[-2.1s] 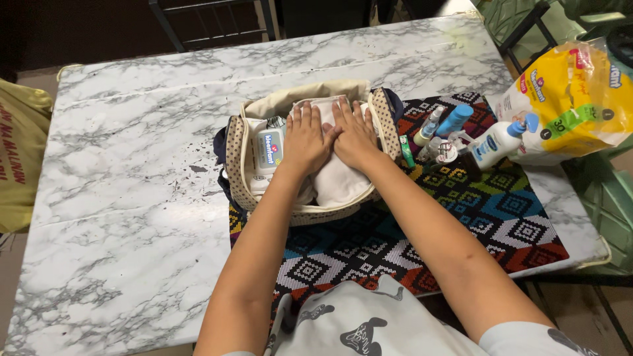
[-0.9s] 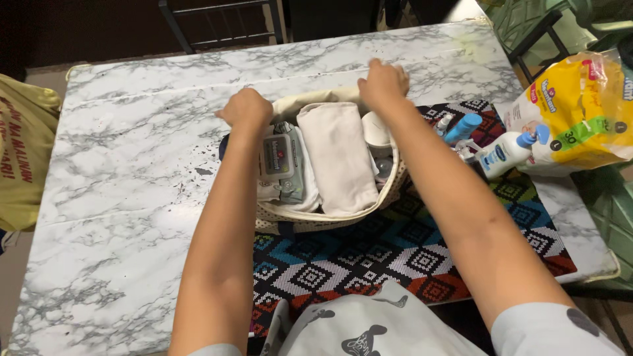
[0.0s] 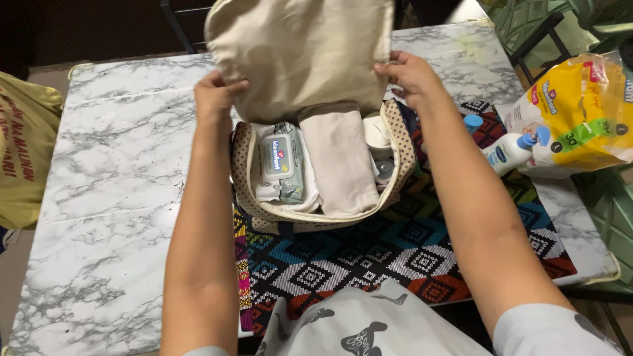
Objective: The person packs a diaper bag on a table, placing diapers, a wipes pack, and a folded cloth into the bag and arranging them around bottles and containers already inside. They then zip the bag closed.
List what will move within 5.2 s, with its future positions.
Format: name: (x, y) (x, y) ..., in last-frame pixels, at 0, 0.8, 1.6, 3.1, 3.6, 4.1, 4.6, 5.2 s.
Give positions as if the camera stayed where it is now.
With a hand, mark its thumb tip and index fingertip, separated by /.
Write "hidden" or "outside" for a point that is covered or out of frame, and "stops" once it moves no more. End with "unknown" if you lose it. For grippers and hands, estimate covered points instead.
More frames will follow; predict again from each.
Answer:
beige polka-dot diaper bag: (316, 158) (318, 162) (320, 160) (325, 169) (319, 169) (312, 171) (318, 160) (315, 161)
left hand: (245, 85)/(240, 72) (237, 186)/(253, 170) (245, 159)/(241, 169) (272, 127)/(263, 117) (314, 233)/(307, 215) (292, 194)/(290, 192) (280, 186)/(285, 183) (280, 229)/(278, 223)
right hand: (377, 67)/(380, 59) (410, 146)/(394, 145) (397, 119)/(410, 112) (287, 104)/(270, 82) (345, 237)/(344, 215) (361, 265)/(354, 252) (292, 239)/(292, 231) (286, 240)/(285, 235)

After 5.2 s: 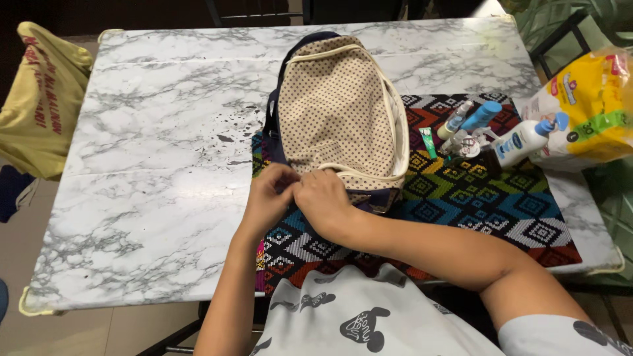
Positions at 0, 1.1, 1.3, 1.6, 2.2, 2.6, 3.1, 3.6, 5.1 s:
left hand: (297, 184)/(296, 178) (316, 192)/(314, 185) (314, 193)/(312, 187) (329, 188)/(325, 175) (333, 185)/(329, 180) (331, 186)/(329, 181) (370, 183)/(361, 178) (369, 187)/(356, 186) (396, 190)/(393, 188)
right hand: (303, 195)/(302, 191) (330, 173)/(342, 174) (340, 171)/(352, 174) (342, 174)/(350, 175) (354, 179)/(360, 182) (380, 177)/(387, 184) (385, 177)/(387, 175) (398, 175)/(404, 172) (410, 168)/(414, 165)

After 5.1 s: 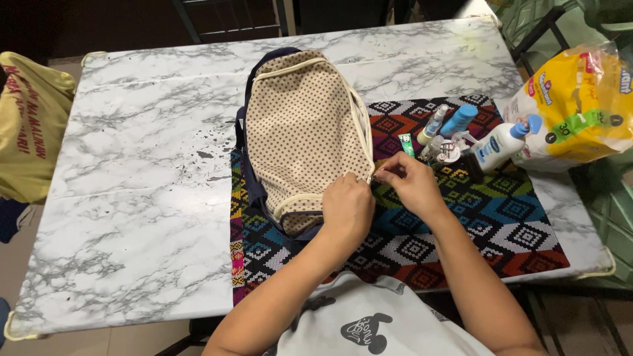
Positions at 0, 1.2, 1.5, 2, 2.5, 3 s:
beige polka-dot diaper bag: (307, 140) (305, 141) (298, 140) (310, 147) (314, 152) (314, 152)
left hand: (365, 196)/(362, 194) (366, 193)/(365, 189) (354, 171)/(340, 173) (242, 102)/(231, 98) (245, 99)/(246, 101) (242, 98)/(241, 100)
right hand: (379, 173)/(382, 169) (368, 123)/(371, 121) (357, 115)/(366, 102) (254, 88)/(249, 86) (271, 110)/(275, 107) (258, 103)/(257, 100)

